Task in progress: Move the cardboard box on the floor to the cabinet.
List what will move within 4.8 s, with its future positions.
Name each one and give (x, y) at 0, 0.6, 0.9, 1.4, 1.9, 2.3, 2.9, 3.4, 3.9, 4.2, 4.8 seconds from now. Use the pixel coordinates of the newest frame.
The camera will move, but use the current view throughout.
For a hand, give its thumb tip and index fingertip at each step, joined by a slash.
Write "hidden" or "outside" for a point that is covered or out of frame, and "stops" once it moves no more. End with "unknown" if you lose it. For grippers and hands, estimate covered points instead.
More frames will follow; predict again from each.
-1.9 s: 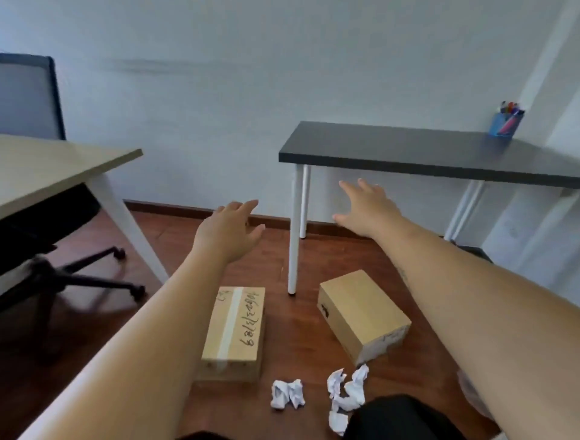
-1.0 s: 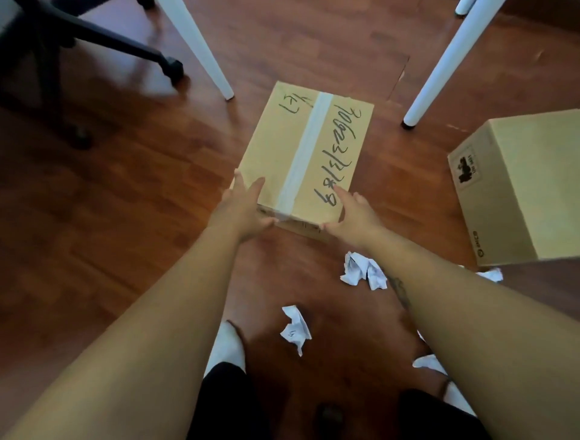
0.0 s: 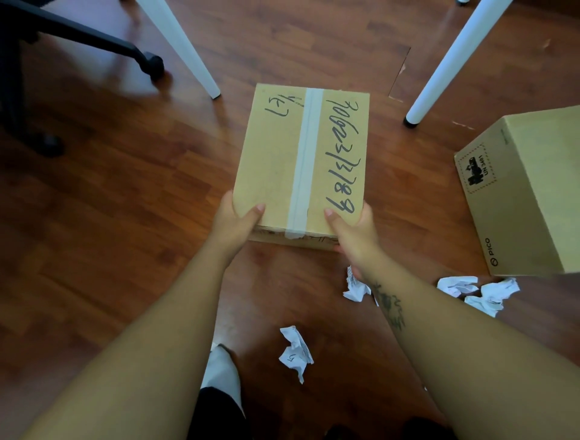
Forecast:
cardboard box with white tape and handwriting: (304, 165) (372, 68) hidden hidden hidden hidden hidden hidden hidden hidden hidden
left hand: (262, 206)/(247, 192) (268, 144)/(229, 121) unknown
right hand: (325, 211)/(344, 198) (452, 145)/(487, 126) unknown

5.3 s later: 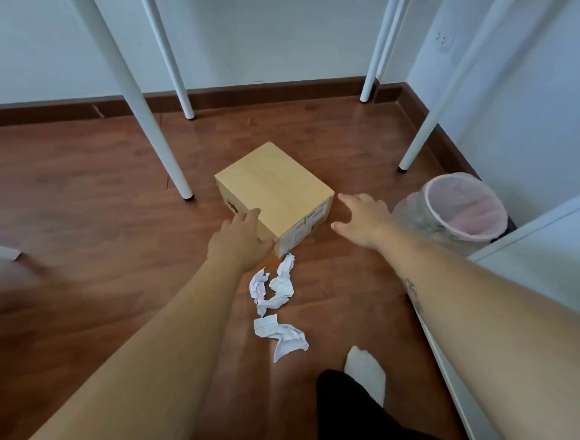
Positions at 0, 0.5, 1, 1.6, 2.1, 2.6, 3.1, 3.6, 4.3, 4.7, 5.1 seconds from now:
plain-topped cardboard box with shipping labels: (275, 195) (275, 190) (275, 194) (273, 201) (315, 149) hidden hidden hidden hidden hidden hidden
left hand: (275, 236)/(257, 206) (290, 236)/(268, 210) (281, 237)/(267, 217) (259, 222)/(246, 214) (274, 162)/(262, 149) unknown
right hand: (333, 219)/(339, 191) (318, 204)/(327, 187) (312, 205)/(323, 196) (304, 214)/(313, 207) (361, 172)/(376, 162) unknown

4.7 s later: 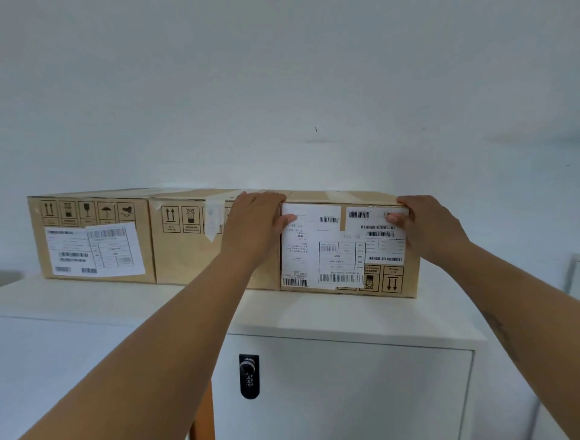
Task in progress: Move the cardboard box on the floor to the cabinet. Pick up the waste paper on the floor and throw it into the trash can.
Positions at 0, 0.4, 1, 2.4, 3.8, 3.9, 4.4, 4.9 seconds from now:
plain-topped cardboard box with shipping labels: (349, 243) (350, 242) (318, 269) hidden hidden hidden hidden hidden
left hand: (292, 212)/(283, 198) (292, 214)/(284, 197) (14, 174)/outside unknown
right hand: (389, 211)/(399, 198) (389, 211)/(400, 199) (213, 178)/(219, 134) outside outside outside unknown

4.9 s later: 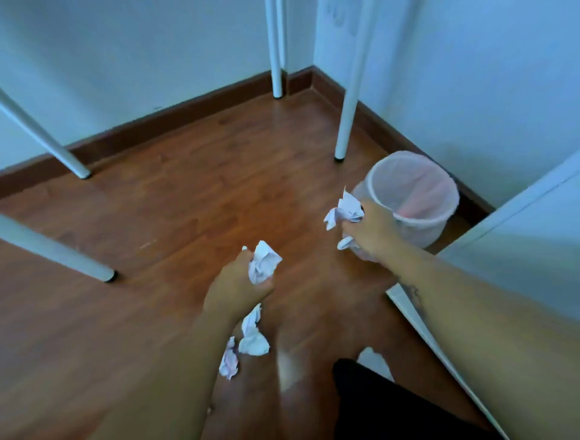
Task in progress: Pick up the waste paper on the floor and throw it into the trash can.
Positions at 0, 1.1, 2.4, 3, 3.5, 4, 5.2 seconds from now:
small crumpled white paper wad: hidden hidden (202, 409) (235, 353) (260, 270) (369, 156) hidden
crumpled paper with pink marks: (228, 360) (228, 360) (228, 360) (243, 355) (267, 270) (381, 156) hidden
long crumpled white paper: (252, 332) (252, 332) (252, 332) (257, 333) (319, 242) (426, 185) hidden
trash can with pink liner: (405, 201) (405, 201) (405, 201) (405, 201) (405, 201) (405, 201) (399, 242)
left hand: (271, 278)/(258, 274) (391, 161)/(385, 148) (207, 432)/(198, 398) (240, 362)/(234, 347) (263, 279)/(258, 272) (378, 171)/(371, 155) (385, 188)/(395, 183)
right hand: (345, 215)/(349, 211) (419, 164)/(459, 156) (267, 366)/(259, 355) (263, 335)/(258, 330) (317, 242)/(319, 237) (428, 183)/(437, 180) (401, 227)/(403, 229)

